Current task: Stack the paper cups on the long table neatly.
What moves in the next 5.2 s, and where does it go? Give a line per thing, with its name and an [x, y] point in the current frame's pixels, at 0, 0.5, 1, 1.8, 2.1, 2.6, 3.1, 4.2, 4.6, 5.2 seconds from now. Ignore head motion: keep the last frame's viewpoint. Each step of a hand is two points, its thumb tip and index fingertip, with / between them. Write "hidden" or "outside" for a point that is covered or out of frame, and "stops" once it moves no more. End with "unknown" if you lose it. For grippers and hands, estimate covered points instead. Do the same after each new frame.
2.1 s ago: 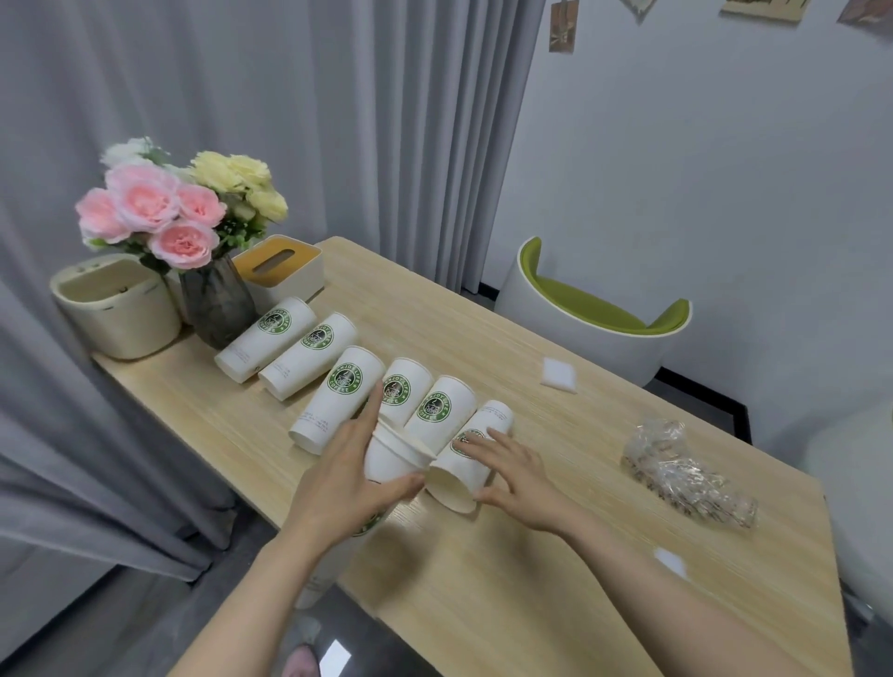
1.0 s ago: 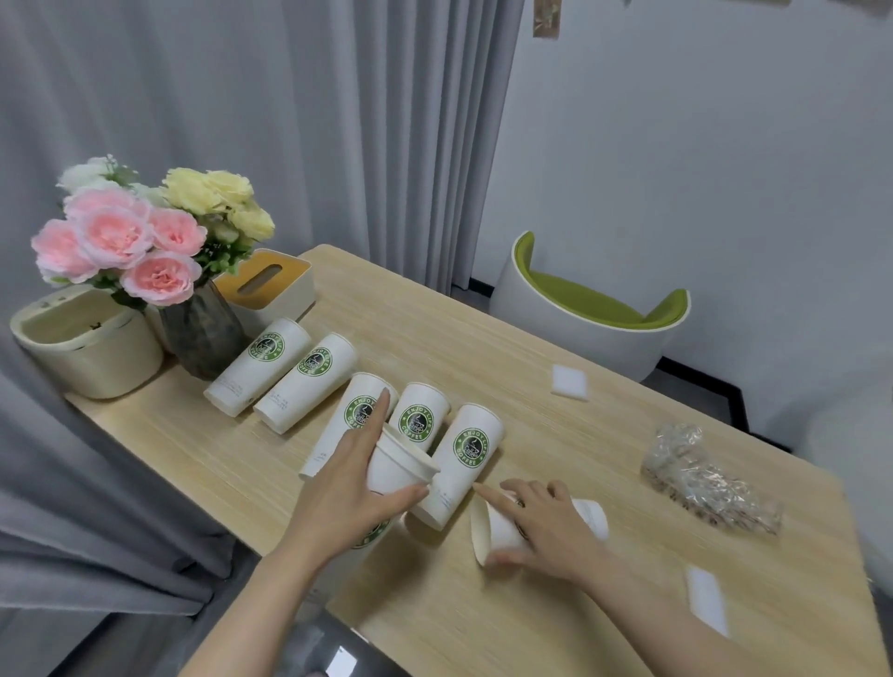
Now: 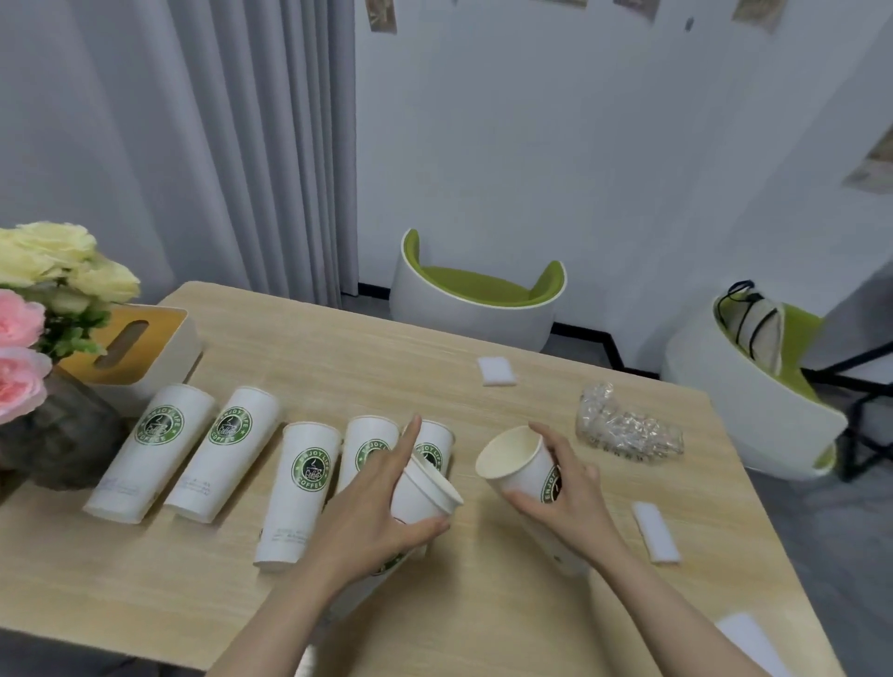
stack of white paper cups: [392, 542] [424, 556] [401, 547] [249, 587] [198, 612] [221, 567] [253, 548] [268, 536] [264, 536] [270, 522]
white paper cup with green logo: [536, 496] [562, 415] [480, 408] [326, 461] [294, 486] hidden hidden hidden hidden hidden
white paper cup with green logo: [430, 461] [430, 461] [430, 461] [430, 461] [430, 461] [430, 461] [412, 501] [425, 371] [385, 375] [320, 403]
left hand: [452, 518]/[414, 410] [491, 519]/[444, 412] [470, 514]/[409, 399] [346, 527]/[283, 393] [307, 551]/[267, 412] [312, 508]/[255, 393] [328, 486]/[268, 388] [357, 481]/[319, 370] [355, 483]/[319, 370] [351, 468]/[306, 357]
right hand: [507, 494]/[528, 425] [549, 395]/[591, 326] [497, 375]/[530, 337] [317, 491]/[349, 450] [294, 510]/[326, 468] [409, 459]/[423, 415] [431, 464]/[416, 440] [484, 322]/[488, 294] [445, 323]/[450, 296] [348, 416]/[341, 382]

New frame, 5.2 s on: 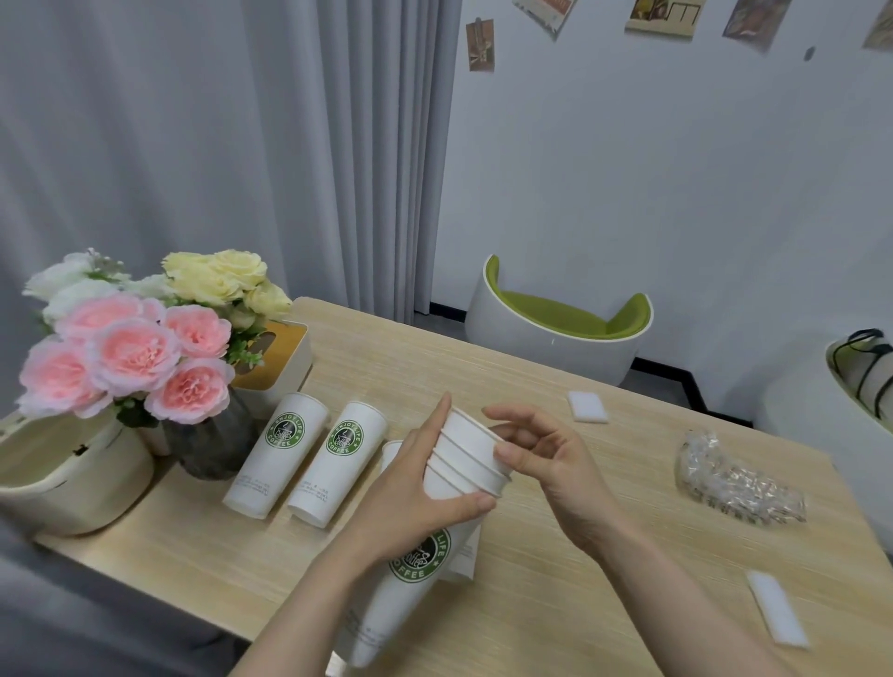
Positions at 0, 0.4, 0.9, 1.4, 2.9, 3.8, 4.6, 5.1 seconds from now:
stack of white paper cups: [420, 544] [399, 557] [343, 578] [334, 587] [367, 566] [338, 575] [279, 606] [293, 591]
white paper cup with green logo: [474, 436] [453, 454] hidden hidden hidden hidden hidden hidden
white paper cup with green logo: [465, 551] [465, 551] [455, 512] [474, 508] [439, 431] [374, 454] hidden hidden
white paper cup with green logo: [392, 455] [392, 455] [392, 455] [392, 455] [392, 455] [392, 455] [397, 513] [418, 489]
left hand: [496, 502]/[450, 388] [473, 503]/[433, 404] [412, 509]/[358, 418] [403, 516]/[347, 425] [442, 510]/[395, 406] [412, 514]/[347, 407] [347, 526]/[279, 432] [361, 522]/[295, 424]
right hand: [493, 450]/[485, 415] [482, 452]/[475, 422] [459, 467]/[450, 443] [500, 463]/[483, 452] [485, 392]/[481, 374] [395, 460]/[384, 437] [417, 479]/[407, 462] [447, 453]/[435, 437]

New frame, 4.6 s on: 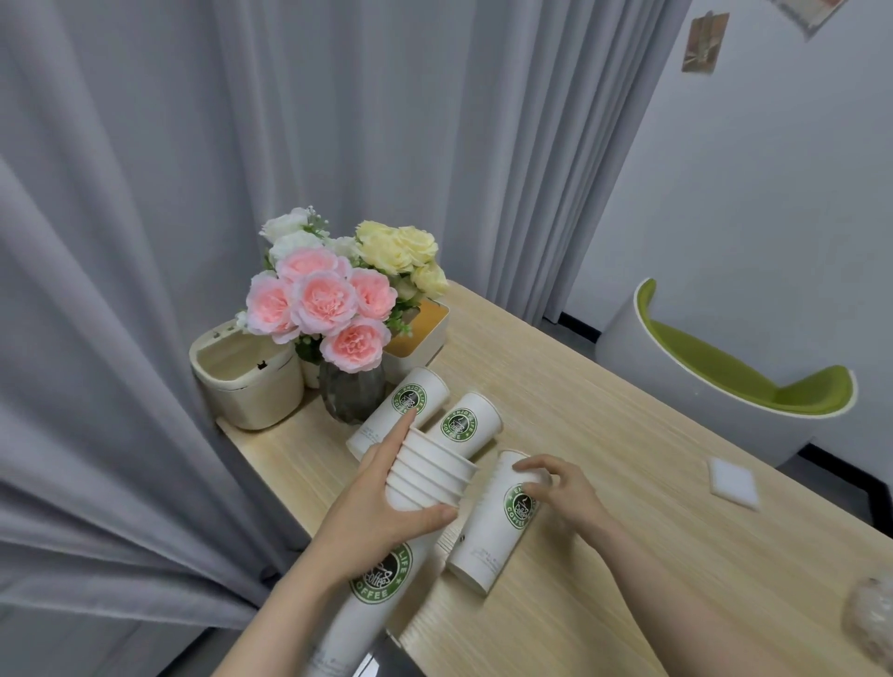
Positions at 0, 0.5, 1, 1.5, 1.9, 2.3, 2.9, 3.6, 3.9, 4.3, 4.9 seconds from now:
stack of white paper cups: [382, 561] [396, 554] [416, 552] [443, 557] [454, 567] [443, 573] [371, 576] [348, 527] [356, 497] [364, 470] [379, 485]
white paper cup with green logo: [500, 519] [529, 505] [562, 447] [630, 433] [604, 449] [528, 477] [381, 481] hidden hidden hidden hidden
white paper cup with green logo: [458, 431] [458, 431] [458, 431] [458, 431] [458, 431] [458, 431] [458, 431] [458, 431] [457, 422] [465, 430] [516, 418]
left hand: [456, 515]/[416, 404] [470, 516]/[432, 402] [493, 522]/[463, 403] [523, 538]/[499, 415] [537, 549]/[508, 416] [534, 553]/[500, 414] [469, 568]/[443, 410] [428, 510]/[426, 395] [423, 491]/[424, 385] [426, 465]/[427, 372] [443, 482]/[448, 384]
right hand: [521, 491]/[513, 470] [559, 477]/[551, 457] [621, 435]/[616, 413] [709, 409]/[716, 389] [662, 411]/[664, 390] [547, 461]/[544, 434] [462, 494]/[455, 468] [476, 433]/[476, 409] [467, 426]/[469, 394] [481, 432]/[476, 409] [568, 421]/[563, 390]

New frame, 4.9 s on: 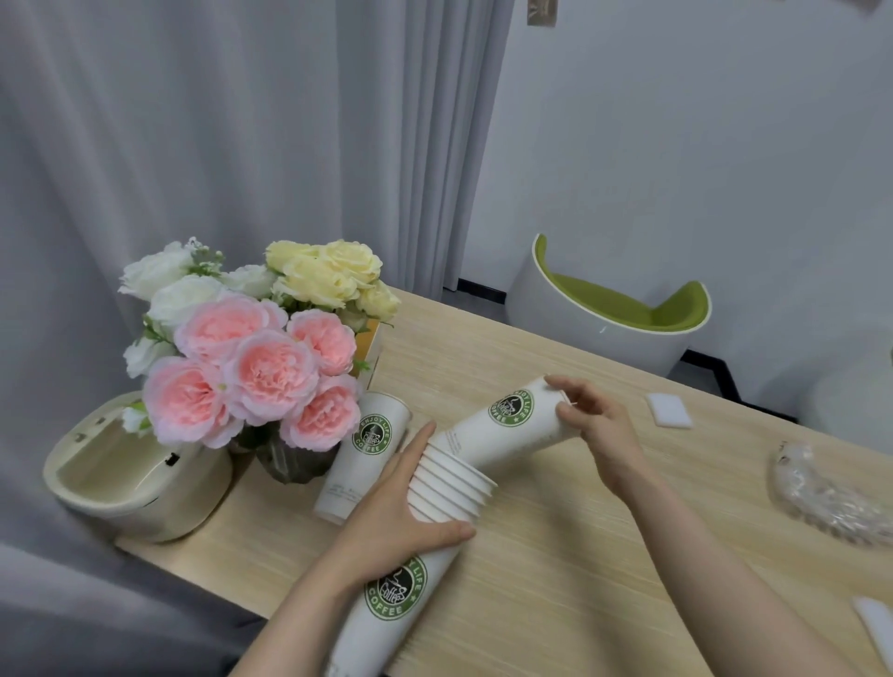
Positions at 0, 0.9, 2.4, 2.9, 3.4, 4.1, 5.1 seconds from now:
stack of white paper cups: [402, 569] [414, 580] [374, 579] [358, 562] [378, 549] [392, 540] [407, 531]
white paper cup with green logo: [505, 426] [524, 423] hidden hidden hidden hidden hidden
white paper cup with green logo: [361, 456] [361, 456] [361, 456] [370, 442] [427, 439] [509, 389] [472, 419]
left hand: [476, 537]/[438, 418] [489, 543]/[444, 419] [445, 515]/[391, 420] [426, 513]/[376, 417] [446, 505]/[401, 414] [460, 497]/[420, 401] [477, 491]/[434, 390]
right hand: [556, 413]/[547, 385] [585, 403]/[581, 379] [453, 430]/[443, 407] [394, 429]/[376, 407] [452, 429]/[437, 407] [565, 366]/[560, 349] [500, 401]/[494, 381]

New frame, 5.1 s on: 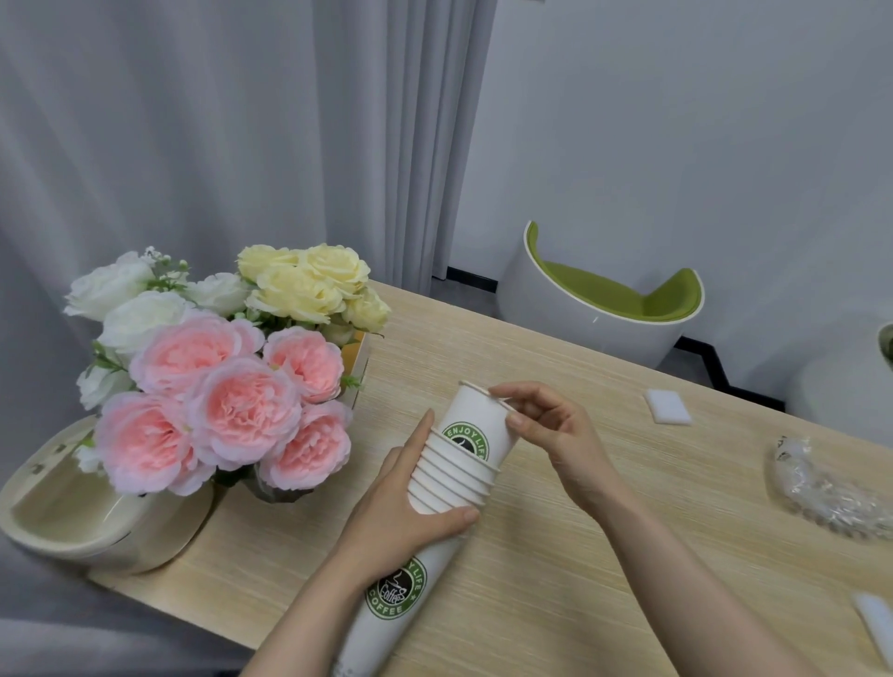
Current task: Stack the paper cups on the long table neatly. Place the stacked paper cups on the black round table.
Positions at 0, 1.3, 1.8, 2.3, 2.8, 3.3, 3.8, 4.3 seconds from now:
stack of white paper cups: [406, 565] [505, 416] [742, 540] outside hidden hidden hidden outside
left hand: [480, 517]/[430, 406] [510, 392]/[490, 331] [761, 504]/[753, 405] outside unknown
right hand: [502, 418]/[495, 396] [524, 412]/[562, 359] [793, 549]/outside outside unknown

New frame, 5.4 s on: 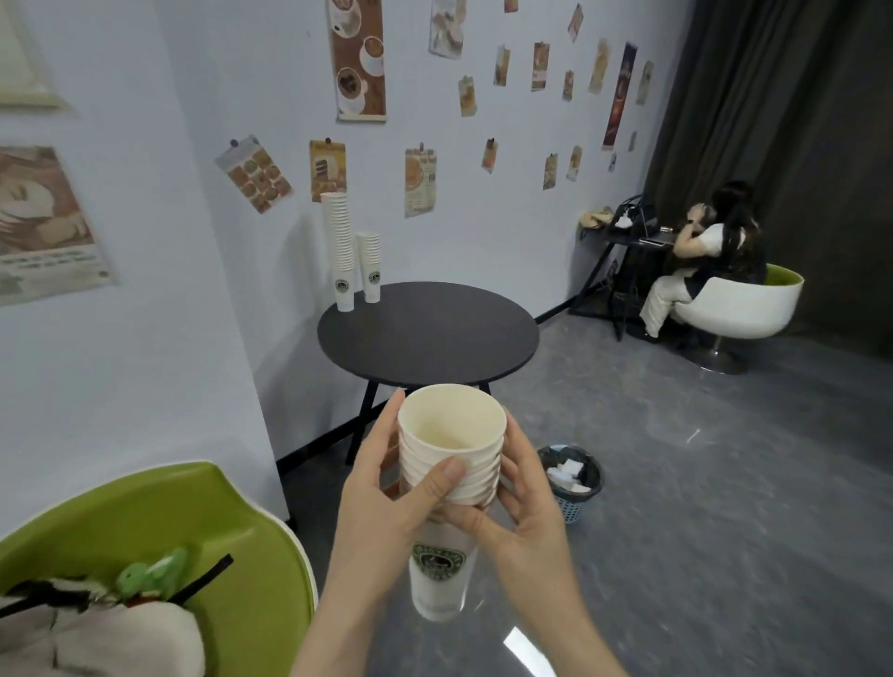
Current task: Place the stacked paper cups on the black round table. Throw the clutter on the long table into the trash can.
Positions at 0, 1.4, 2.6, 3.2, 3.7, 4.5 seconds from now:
stack of white paper cups: [445, 503] [409, 211] [377, 190] [376, 195] [374, 214] [376, 191]
left hand: [465, 472]/[411, 392] [406, 192]/[388, 178] [377, 176]/[359, 161] [375, 186]/[357, 169] [377, 216]/[356, 207] [373, 251]/[361, 255]
right hand: [442, 518]/[488, 418] [409, 210]/[418, 180] [377, 186]/[382, 162] [375, 193]/[377, 171] [378, 226]/[375, 207] [377, 226]/[377, 234]

